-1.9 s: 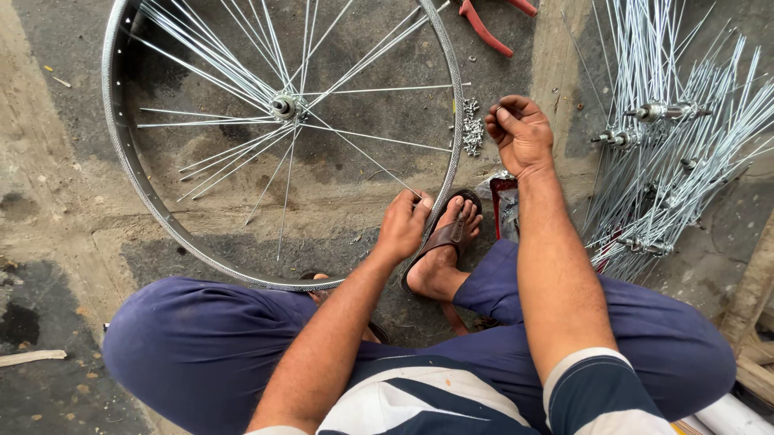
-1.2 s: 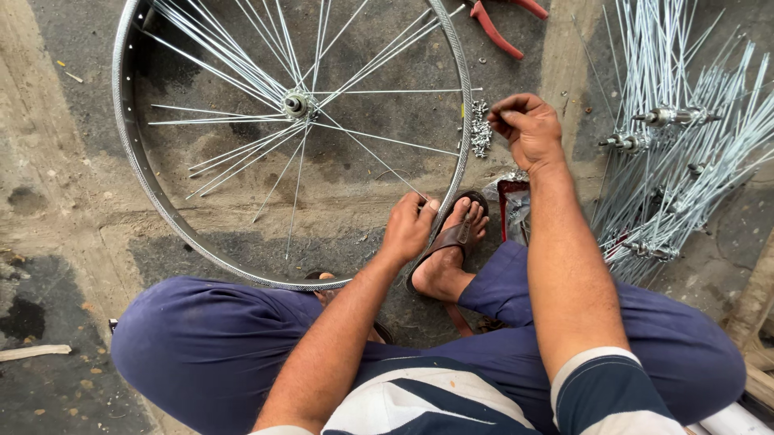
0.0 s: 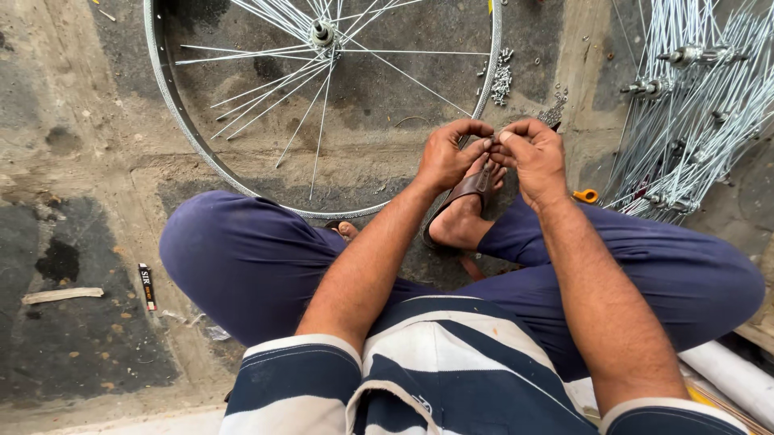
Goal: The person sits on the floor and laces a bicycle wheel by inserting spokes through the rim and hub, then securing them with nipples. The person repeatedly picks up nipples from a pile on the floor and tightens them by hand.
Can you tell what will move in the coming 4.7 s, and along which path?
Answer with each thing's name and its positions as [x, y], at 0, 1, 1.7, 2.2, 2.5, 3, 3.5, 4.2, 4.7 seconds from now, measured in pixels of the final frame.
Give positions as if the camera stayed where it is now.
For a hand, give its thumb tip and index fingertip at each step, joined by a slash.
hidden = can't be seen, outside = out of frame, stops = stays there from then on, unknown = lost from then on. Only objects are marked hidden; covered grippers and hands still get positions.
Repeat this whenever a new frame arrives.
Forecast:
bicycle wheel with silver rim, hub and spokes: [323, 36] [323, 36] [331, 41] [327, 46] [315, 60] [319, 54] [304, 69] [298, 80] [298, 76]
small silver spoke nipple: [495, 138] [480, 131] hidden hidden hidden hidden hidden [465, 139] [461, 140]
left hand: [488, 141]/[487, 130] [474, 135]/[470, 125] [332, 83]/[327, 98] [285, 59]/[286, 49] [257, 80]/[241, 68] [412, 142]/[416, 154] [446, 131]/[445, 135] [446, 110]/[451, 119] [444, 111]/[448, 121]
right hand: [507, 132]/[504, 131] [492, 135]/[496, 126] [477, 119]/[481, 110] [475, 121]/[477, 113] [471, 118]/[473, 110] [469, 108]/[473, 98] [481, 116]/[484, 107] [466, 133]/[477, 118] [465, 139]/[478, 121]

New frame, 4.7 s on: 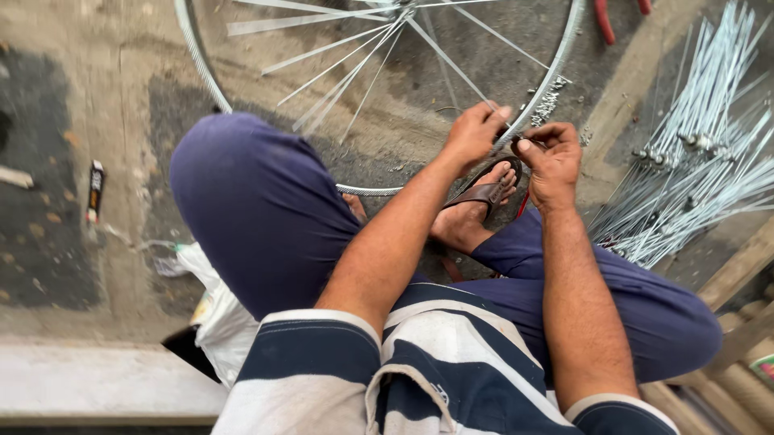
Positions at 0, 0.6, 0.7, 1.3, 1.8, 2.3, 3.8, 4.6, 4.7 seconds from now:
bicycle wheel with silver rim, hub and spokes: [389, 10] outside outside outside outside outside outside outside outside
left hand: [508, 108]/[502, 120] [498, 110]/[495, 127] [499, 111]/[494, 127] [500, 112]/[495, 130] [498, 113]/[493, 132] [497, 118]/[491, 122] [504, 136]/[498, 134] stops
right hand: [522, 142]/[541, 129] [512, 146]/[528, 134] [513, 144]/[527, 133] [519, 136]/[507, 146] [516, 134]/[496, 158] [525, 141]/[516, 151] [585, 148]/[586, 141] [572, 115]/[575, 115] [573, 102]/[575, 105]

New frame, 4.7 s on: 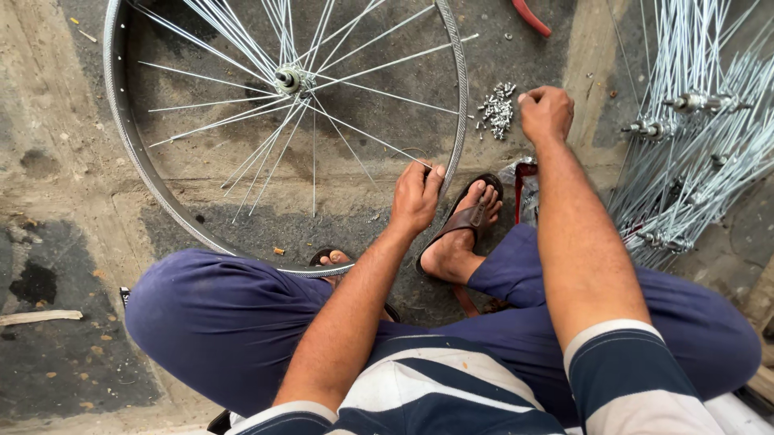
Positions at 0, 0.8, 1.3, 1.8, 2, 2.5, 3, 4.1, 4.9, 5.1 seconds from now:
bicycle wheel with silver rim, hub and spokes: [288, 82] [293, 81] [291, 87] [291, 88] [292, 86] [283, 78] [280, 79] [284, 85] [271, 67] [271, 66]
small silver spoke nipple: hidden hidden [493, 111] [496, 141] [467, 155] [464, 160] [460, 166] [449, 166] hidden hidden
left hand: [441, 167]/[434, 171] [441, 170]/[438, 166] [438, 164]/[432, 166] [432, 159]/[425, 163] [435, 157]/[435, 155] [395, 174]/[388, 167] [428, 144]/[426, 147] [432, 141]/[429, 150] [421, 139]/[426, 145] [420, 134]/[421, 137]
right hand: [522, 96]/[528, 97] [504, 89]/[510, 82] [508, 106]/[505, 105] [511, 145]/[509, 136] [474, 153]/[475, 143] [466, 131]/[468, 119] [464, 164]/[468, 153] [449, 163]/[462, 157] [448, 162]/[450, 148] [443, 158]/[446, 147]

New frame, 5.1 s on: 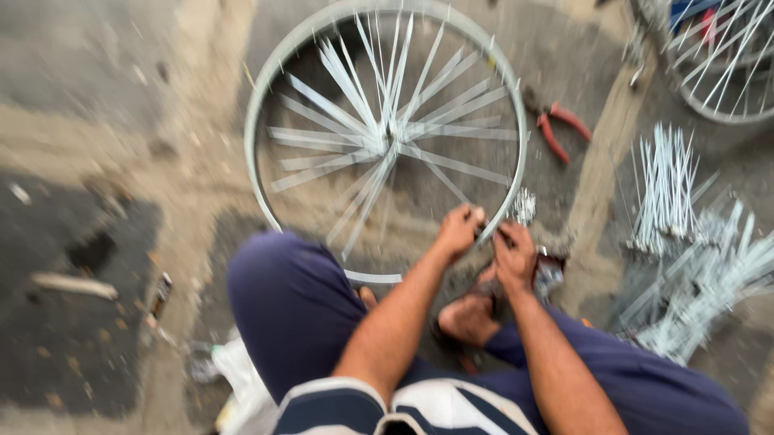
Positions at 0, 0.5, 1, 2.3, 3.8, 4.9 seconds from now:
left hand: [481, 214]/[480, 219] [483, 207]/[484, 212] [484, 203]/[484, 206] [483, 210]/[467, 198] [467, 212]/[470, 199] [473, 207]/[470, 189]
right hand: [497, 236]/[501, 227] [490, 225]/[494, 219] [492, 216]/[495, 210] [487, 221]/[489, 213] [473, 210]/[478, 206] [472, 207]/[476, 198]

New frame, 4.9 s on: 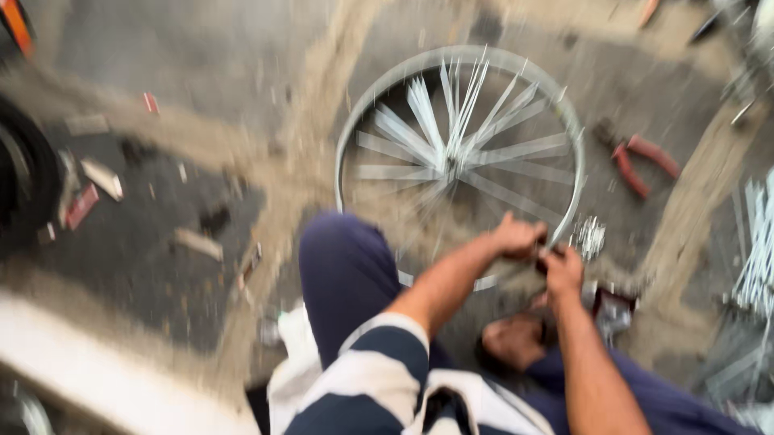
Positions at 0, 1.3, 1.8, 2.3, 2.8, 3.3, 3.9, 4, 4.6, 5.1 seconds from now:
bicycle wheel with silver rim, hub and spokes: [456, 167] [459, 154] [458, 161] [455, 176] [444, 187] [436, 179] [442, 184] [440, 181] stops
left hand: [544, 253]/[543, 235] [478, 219]/[467, 205] [512, 202]/[507, 199] [492, 185]/[482, 160] [475, 241]/[471, 218] [450, 227]/[431, 217] [420, 183]/[424, 179] [418, 180]/[421, 173] [415, 178]/[419, 174] [374, 195]/[373, 209]
right hand: [542, 253]/[548, 245] [538, 236]/[552, 232] [536, 236]/[554, 232] [543, 256]/[556, 253] [534, 235]/[548, 230] [526, 239]/[550, 220] [514, 255]/[554, 237] [504, 260]/[549, 239] [499, 259]/[540, 240] [499, 260]/[535, 245]

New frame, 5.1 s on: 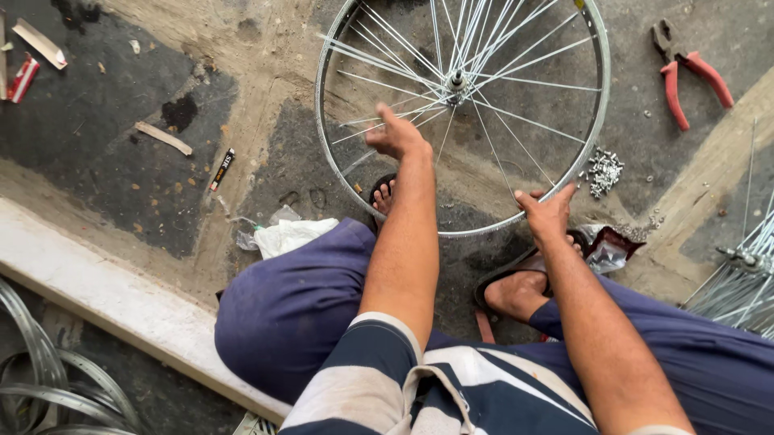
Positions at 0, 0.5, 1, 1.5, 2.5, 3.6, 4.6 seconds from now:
bicycle wheel with silver rim, hub and spokes: [460, 85] [459, 90] [472, 100] [485, 97] [500, 91] [494, 90] [491, 91]
left hand: [380, 106]/[376, 122] [516, 153]/[524, 166] [542, 196]/[542, 204] [556, 200]/[556, 209] [557, 181]/[552, 166] [556, 178]/[552, 171] [554, 180]/[553, 174]
right hand: [518, 197]/[562, 181] [529, 197]/[546, 184] [603, 173]/[610, 163] [627, 213]/[634, 208] [673, 242]/[673, 247] [648, 205]/[650, 199] [642, 203]/[644, 205]

